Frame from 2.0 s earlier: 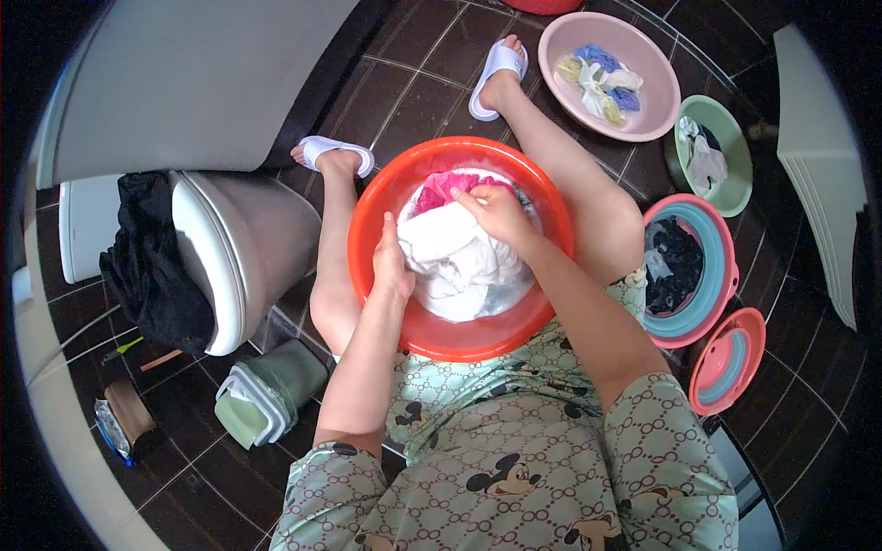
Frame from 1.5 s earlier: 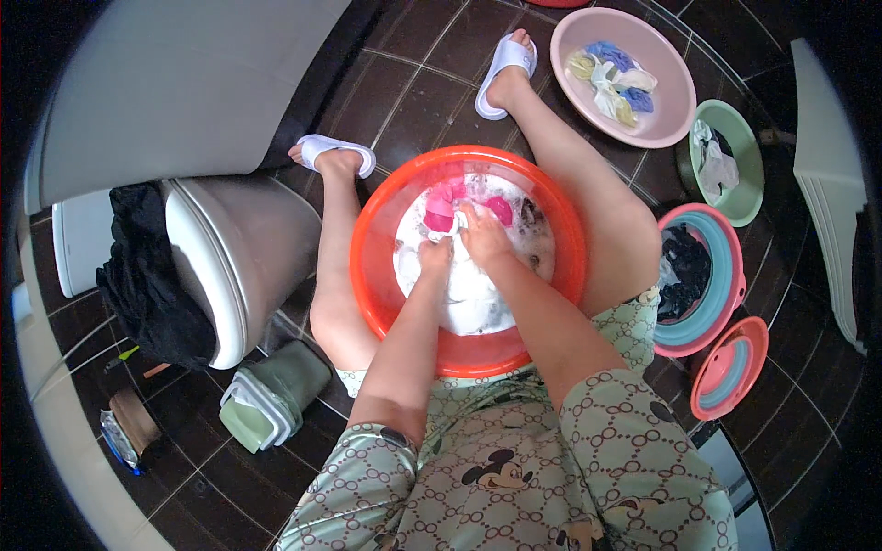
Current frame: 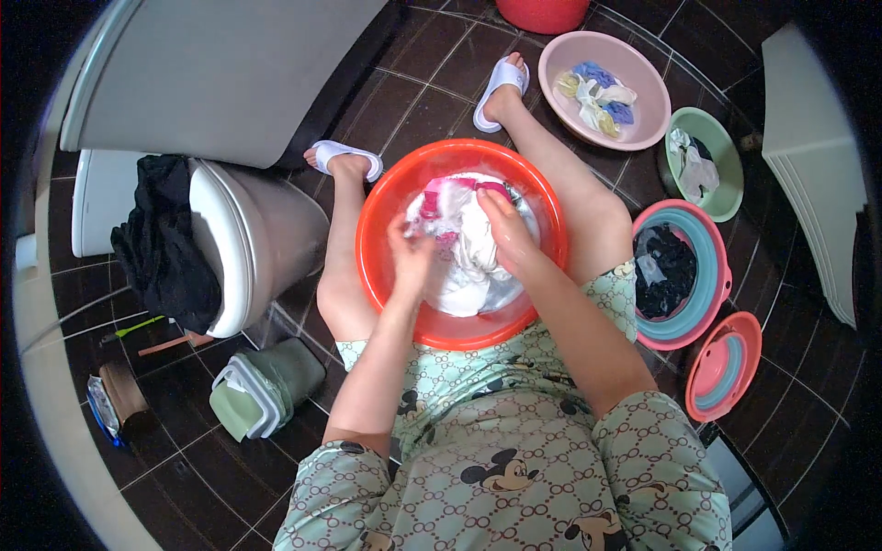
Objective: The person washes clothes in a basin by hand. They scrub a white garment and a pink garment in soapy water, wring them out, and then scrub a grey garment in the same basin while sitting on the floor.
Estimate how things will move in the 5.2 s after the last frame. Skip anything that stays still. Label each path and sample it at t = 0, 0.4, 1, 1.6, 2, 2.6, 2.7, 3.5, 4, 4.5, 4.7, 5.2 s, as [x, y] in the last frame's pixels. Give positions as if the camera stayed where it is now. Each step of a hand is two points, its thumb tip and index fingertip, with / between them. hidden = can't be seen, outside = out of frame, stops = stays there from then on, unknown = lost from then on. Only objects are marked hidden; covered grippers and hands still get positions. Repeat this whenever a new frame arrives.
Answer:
white garment: [471, 245] [472, 248] [432, 237] [462, 248] [436, 232] [426, 231] [420, 233] [456, 252] [450, 270] [456, 252] [453, 256] [428, 228]
left hand: [431, 237]/[411, 215] [440, 263]/[443, 251] [356, 213]/[360, 213] [426, 257]/[427, 199] [396, 201]/[395, 196] [348, 198]/[351, 212] [330, 192]/[343, 206] [431, 203]/[449, 202] [439, 225]/[457, 217] [438, 228]/[420, 215] [439, 236]/[417, 221] [411, 213]/[435, 209]
right hand: [481, 191]/[474, 190] [491, 203]/[493, 182] [520, 248]/[488, 213] [508, 248]/[458, 193] [494, 246]/[482, 220] [501, 234]/[503, 214] [499, 247]/[498, 224] [439, 214]/[449, 218] [438, 219]/[447, 220] [458, 211]/[461, 198] [459, 224]/[457, 209] [418, 263]/[417, 252]

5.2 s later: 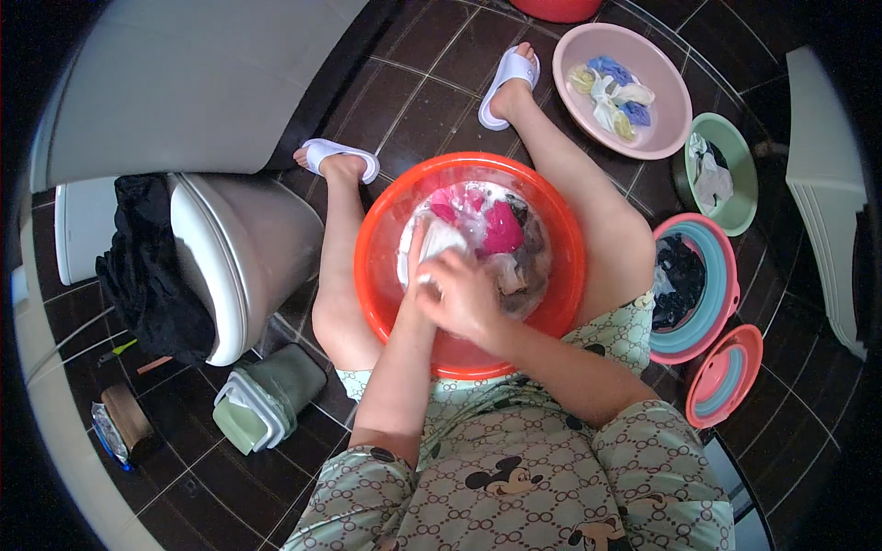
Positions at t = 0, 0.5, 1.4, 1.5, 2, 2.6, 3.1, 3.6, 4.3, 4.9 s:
white garment: [438, 245] [473, 286] [448, 264] [462, 258] [460, 267] [462, 265] [464, 270] [461, 267] [459, 241] [459, 267]
left hand: [418, 226]/[445, 222] [445, 227]/[469, 224] [418, 263]/[412, 235] [424, 276]/[421, 259] [406, 240]/[426, 222] [412, 221]/[429, 221] [445, 253]/[432, 233] [437, 239]/[413, 233] [435, 229]/[455, 226] [423, 218]/[440, 217]
right hand: [428, 286]/[427, 274] [453, 230]/[461, 235] [485, 246]/[474, 233] [498, 228]/[481, 218] [405, 309]/[412, 291] [455, 202]/[467, 204] [463, 236]/[465, 215] [463, 224]/[465, 205] [430, 251]/[439, 254] [479, 236]/[478, 216]

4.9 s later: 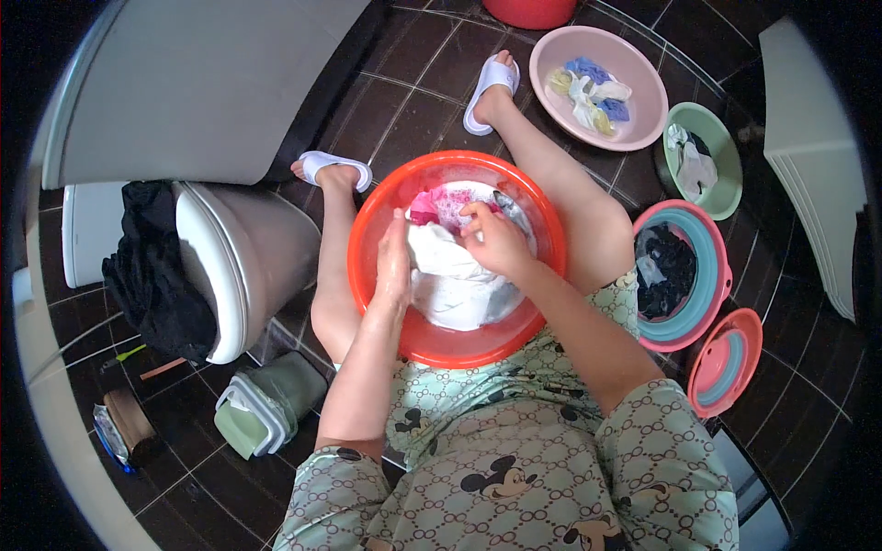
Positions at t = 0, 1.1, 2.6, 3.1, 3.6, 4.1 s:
white garment: [444, 262] [479, 254] [462, 266] [480, 253] [462, 287] [445, 250]
left hand: [407, 217]/[424, 216] [410, 236]/[435, 231] [440, 237]/[436, 246] [419, 228]/[447, 223] [433, 229]/[451, 227] [375, 235]/[395, 224]
right hand: [462, 232]/[460, 214] [406, 286]/[409, 276] [466, 235]/[472, 219] [408, 272]/[415, 255] [437, 230]/[444, 238] [479, 191]/[474, 202]

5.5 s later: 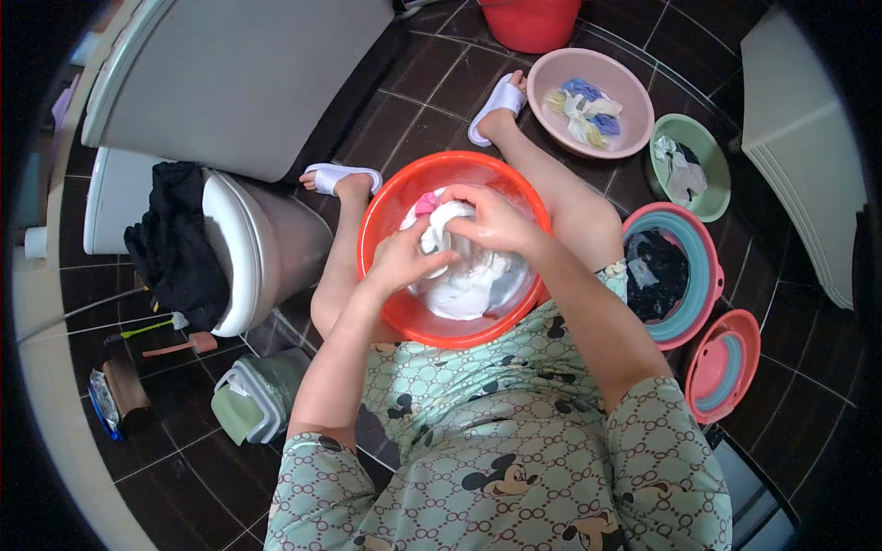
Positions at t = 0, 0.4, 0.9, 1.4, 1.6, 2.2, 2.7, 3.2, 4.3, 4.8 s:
white garment: [458, 248] [432, 242] [424, 250] [459, 281] [445, 238] [461, 235] [464, 221] [436, 226] [405, 146] [417, 211]
left hand: [446, 253]/[431, 220] [382, 224]/[403, 206] [402, 217]/[430, 218] [431, 222]/[444, 222] [427, 222]/[446, 218] [417, 233]/[406, 218] [444, 240]/[434, 223] [404, 201]/[407, 218] [299, 168]/[318, 157] [344, 192]/[358, 197]
right hand: [455, 225]/[446, 210] [470, 244]/[466, 224] [409, 257]/[419, 234] [434, 224]/[439, 226] [421, 230]/[428, 235] [478, 179]/[468, 184] [470, 196]/[466, 174] [479, 225]/[463, 204] [448, 59]/[448, 70] [489, 208]/[472, 177]

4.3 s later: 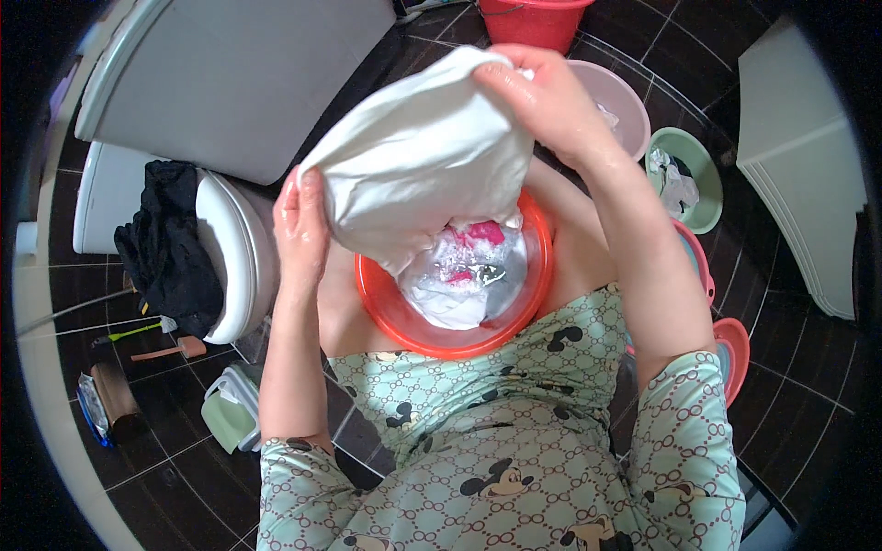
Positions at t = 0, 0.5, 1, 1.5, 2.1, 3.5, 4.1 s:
white garment: [418, 158] [420, 222] [387, 159] [361, 177] [412, 184] [485, 237] [429, 252]
left hand: [307, 175]/[324, 165] [347, 201]/[360, 206] [250, 156]/[265, 144] [172, 180]/[196, 160] [282, 132]/[293, 131] [428, 235]/[444, 229] [346, 220]/[379, 221]
right hand: [469, 74]/[465, 85] [493, 221]/[476, 190] [471, 99]/[463, 74] [466, 93]/[454, 62] [452, 99]/[448, 80] [419, 236]/[428, 241] [474, 231]/[474, 227]

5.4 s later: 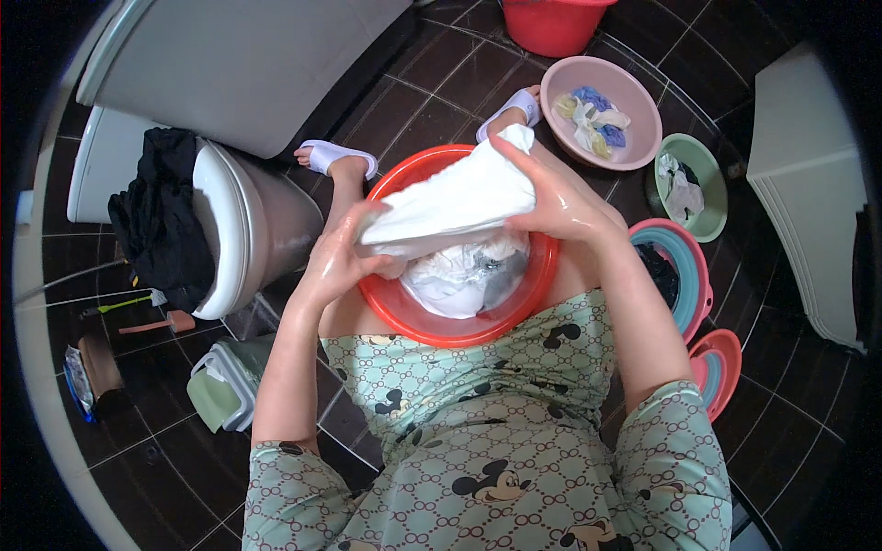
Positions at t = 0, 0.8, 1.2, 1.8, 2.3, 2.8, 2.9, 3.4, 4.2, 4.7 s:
white garment: [448, 207] [437, 214] [427, 225] [450, 246] [438, 231] [445, 249] [445, 250] [477, 229] [447, 254] [445, 247]
left hand: [379, 246]/[376, 205] [346, 203]/[385, 200] [374, 202]/[405, 199] [426, 209]/[442, 205] [385, 211]/[407, 204] [412, 230]/[423, 230] [412, 234]/[423, 236] [414, 206]/[427, 202] [420, 228]/[438, 224] [427, 220]/[413, 212]
right hand: [517, 220]/[501, 136] [504, 156]/[474, 165] [439, 194]/[439, 189] [425, 213]/[427, 209] [456, 175]/[452, 188] [455, 212]/[461, 200] [455, 212]/[462, 201] [404, 242]/[415, 230] [432, 208]/[441, 224] [454, 212]/[463, 198]

